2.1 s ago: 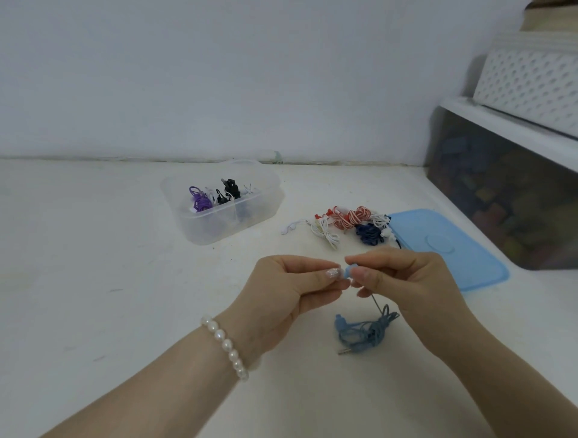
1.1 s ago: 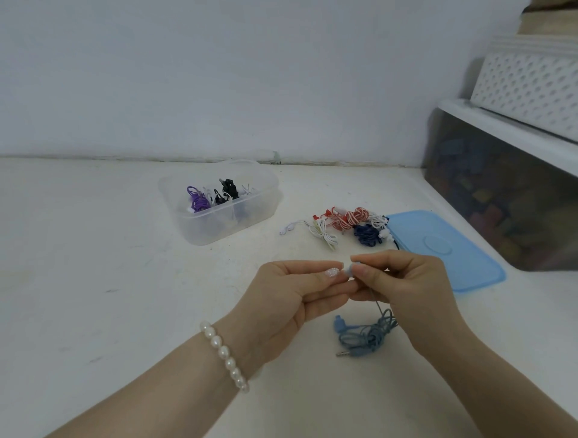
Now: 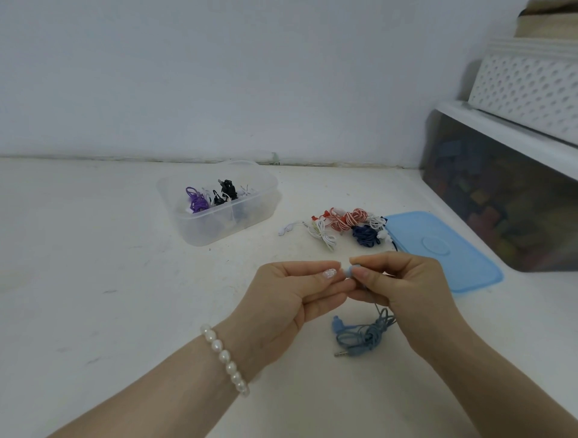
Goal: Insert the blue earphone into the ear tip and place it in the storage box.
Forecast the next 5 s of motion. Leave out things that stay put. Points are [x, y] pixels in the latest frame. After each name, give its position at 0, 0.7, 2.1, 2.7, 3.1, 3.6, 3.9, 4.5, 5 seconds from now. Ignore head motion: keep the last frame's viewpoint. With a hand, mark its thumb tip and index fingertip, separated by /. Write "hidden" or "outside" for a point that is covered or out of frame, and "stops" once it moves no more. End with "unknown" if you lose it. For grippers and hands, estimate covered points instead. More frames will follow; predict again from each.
light blue earphones: [364, 335] [362, 333] [349, 320] [355, 323] [357, 323] [358, 323] [351, 321] [354, 286] [360, 297]
translucent ear tip: [346, 270] [352, 261] [346, 257] [345, 265] [366, 258] [368, 276] [370, 287] hidden hidden
left hand: [336, 275]/[347, 270] [335, 270]/[346, 259] [347, 269]/[351, 253] [345, 266]/[354, 266] [338, 287]/[347, 283] [347, 319]/[346, 315] [344, 297]/[346, 287] [270, 232]/[273, 235] [301, 308]/[307, 298]
right hand: [348, 270]/[349, 262] [361, 262]/[352, 252] [362, 264]/[341, 253] [349, 279]/[344, 258] [363, 260]/[366, 253] [366, 275]/[367, 276] [364, 251]/[357, 258] [369, 247]/[365, 241] [361, 252]/[357, 248]

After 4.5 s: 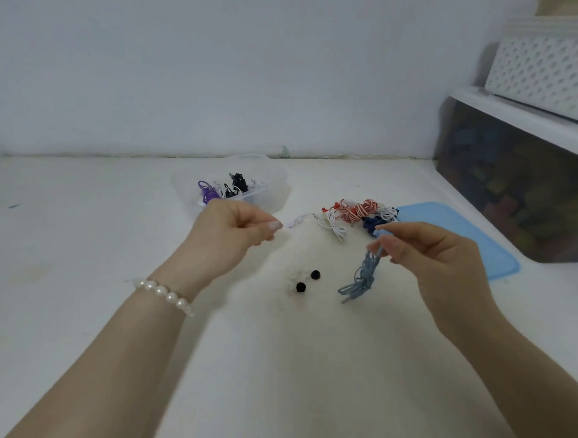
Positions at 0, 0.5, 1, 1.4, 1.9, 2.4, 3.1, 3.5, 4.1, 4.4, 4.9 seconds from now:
light blue earphones: [364, 275] [370, 286] [362, 294] [359, 292] [349, 258] [349, 272] [348, 283] [345, 288] [347, 290] [346, 287] [361, 285]
translucent ear tip: [305, 279] [310, 285] [315, 291] [339, 250] [337, 220] [336, 231] [334, 241] [336, 242] [338, 242] [337, 240] [338, 236]
left hand: [280, 223]/[283, 225] [311, 297]/[317, 288] [318, 291]/[321, 286] [331, 253]/[337, 245] [323, 235]/[332, 223] [327, 240]/[333, 231] [330, 244]/[336, 238] [331, 247]/[337, 240] [334, 248]/[339, 239] [333, 247]/[338, 239] [338, 240]/[350, 237]
right hand: [379, 236]/[375, 230] [370, 242]/[367, 237] [356, 252]/[355, 246] [350, 252]/[348, 237] [350, 213]/[343, 193] [346, 230]/[343, 212] [340, 237]/[337, 222] [342, 238]/[338, 224] [343, 240]/[337, 230] [344, 239]/[336, 229] [343, 234]/[334, 229]

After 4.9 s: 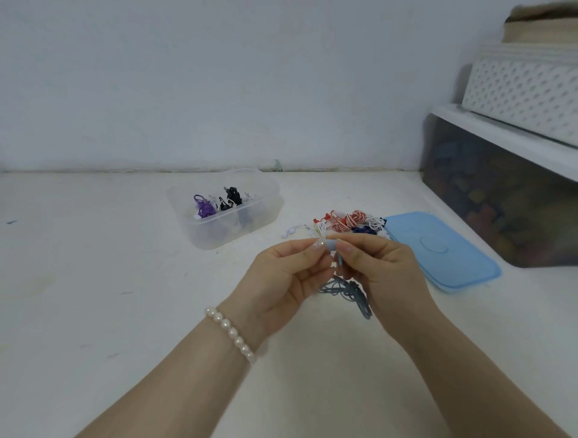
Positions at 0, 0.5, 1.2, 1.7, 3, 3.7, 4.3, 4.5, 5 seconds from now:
translucent ear tip: [326, 245] [329, 243] [329, 240] [329, 240] [333, 247] [333, 238] [333, 245] [335, 238] [338, 237]
left hand: [326, 249]/[337, 246] [330, 249]/[348, 246] [323, 239]/[340, 241] [326, 240]/[342, 242] [330, 248]/[347, 251] [331, 243]/[344, 250] [335, 249]/[347, 253] [332, 238]/[348, 247] [337, 242]/[344, 231]
right hand: [331, 244]/[322, 239] [340, 246]/[324, 239] [340, 238]/[332, 226] [338, 237]/[334, 225] [337, 241]/[333, 240] [334, 237]/[333, 230] [344, 247]/[325, 238] [346, 241]/[328, 238] [350, 239]/[335, 238]

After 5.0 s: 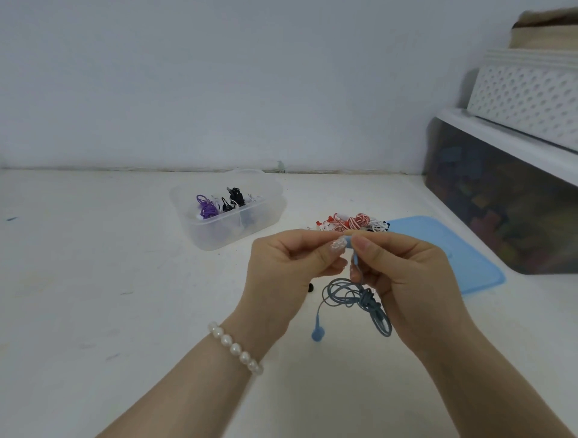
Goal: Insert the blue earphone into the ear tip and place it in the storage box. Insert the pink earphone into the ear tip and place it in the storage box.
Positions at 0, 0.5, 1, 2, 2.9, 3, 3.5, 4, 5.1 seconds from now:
light blue earphones: [360, 299] [350, 297] [352, 298] [254, 195] stops
pink and red earphones: [349, 222] [349, 222] [349, 222] [349, 222] [349, 222] [349, 222] [349, 222] [349, 222] [363, 270]
left hand: [344, 246]/[351, 235] [334, 240]/[354, 243] [336, 246]/[353, 250] [267, 174]/[267, 179] [303, 206]/[305, 200] [311, 230]/[314, 226] [295, 250]/[300, 250] [296, 248]/[301, 247] [344, 277]/[359, 274]
right hand: [357, 244]/[341, 242] [355, 243]/[335, 239] [357, 240]/[336, 238] [349, 237]/[340, 224] [387, 234]/[385, 231] [396, 235]/[393, 233] [392, 249]/[398, 247] [361, 220]/[363, 217] [375, 237]/[360, 244]

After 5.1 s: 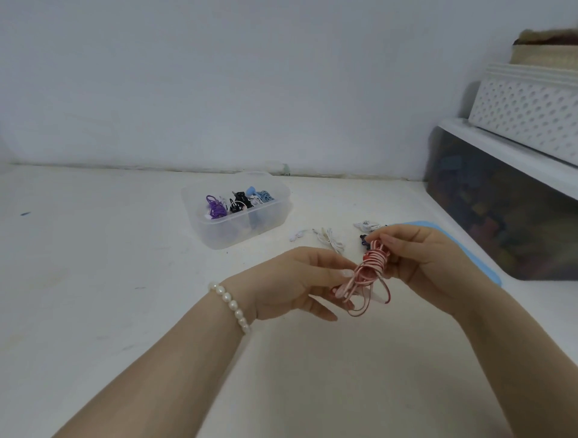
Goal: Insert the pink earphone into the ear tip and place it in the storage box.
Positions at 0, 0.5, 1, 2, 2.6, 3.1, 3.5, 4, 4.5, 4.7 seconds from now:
pink and red earphones: [368, 271] [365, 268] [366, 249] [375, 278] [382, 311] [378, 317] [393, 308] [403, 300] [387, 307] [385, 307]
left hand: [350, 277]/[364, 275] [335, 275]/[342, 260] [330, 262]/[336, 241] [338, 239]/[346, 249] [368, 274]/[377, 279] [367, 274]/[372, 264] [318, 233]/[320, 232] [298, 265]/[301, 262] [292, 271]/[295, 267] [290, 269]/[297, 268]
right hand: [380, 241]/[365, 246] [392, 247]/[382, 243] [396, 248]/[397, 239] [410, 301]/[408, 292] [367, 278]/[360, 254] [380, 290]/[354, 268] [426, 292]/[394, 272] [385, 258]/[379, 260] [352, 275]/[355, 275] [352, 274]/[353, 274]

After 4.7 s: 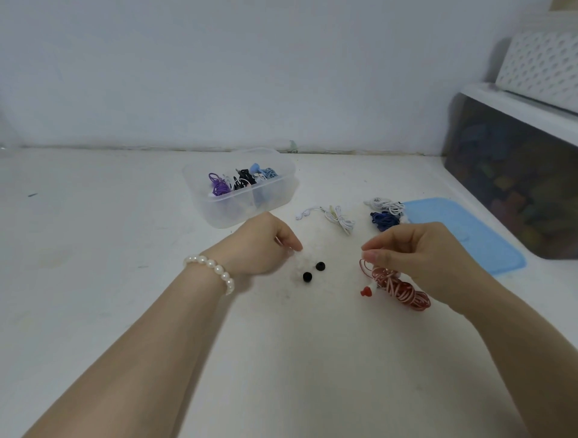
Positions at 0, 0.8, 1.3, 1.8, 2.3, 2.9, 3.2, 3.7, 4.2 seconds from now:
pink and red earphones: [396, 286] [397, 282] [391, 269] [387, 274] [383, 278] [381, 281] [382, 281] [379, 282] [373, 280]
translucent ear tip: [304, 259] [323, 230] [365, 245] [364, 244] [365, 246] [364, 248] [364, 248] [363, 249] [359, 243]
left hand: [295, 248]/[302, 247] [322, 228]/[322, 222] [360, 250]/[366, 247] [361, 250]/[372, 243] [364, 251]/[371, 248] [364, 252]/[369, 248] [365, 255]/[371, 249] [364, 257]/[366, 250] [360, 248]/[359, 242]
right hand: [360, 252]/[361, 252] [371, 247]/[367, 241] [384, 240]/[376, 232] [387, 247]/[366, 237] [375, 241]/[364, 236] [373, 243]/[363, 241] [372, 243]/[364, 240] [368, 245]/[363, 242] [364, 241]/[362, 235]

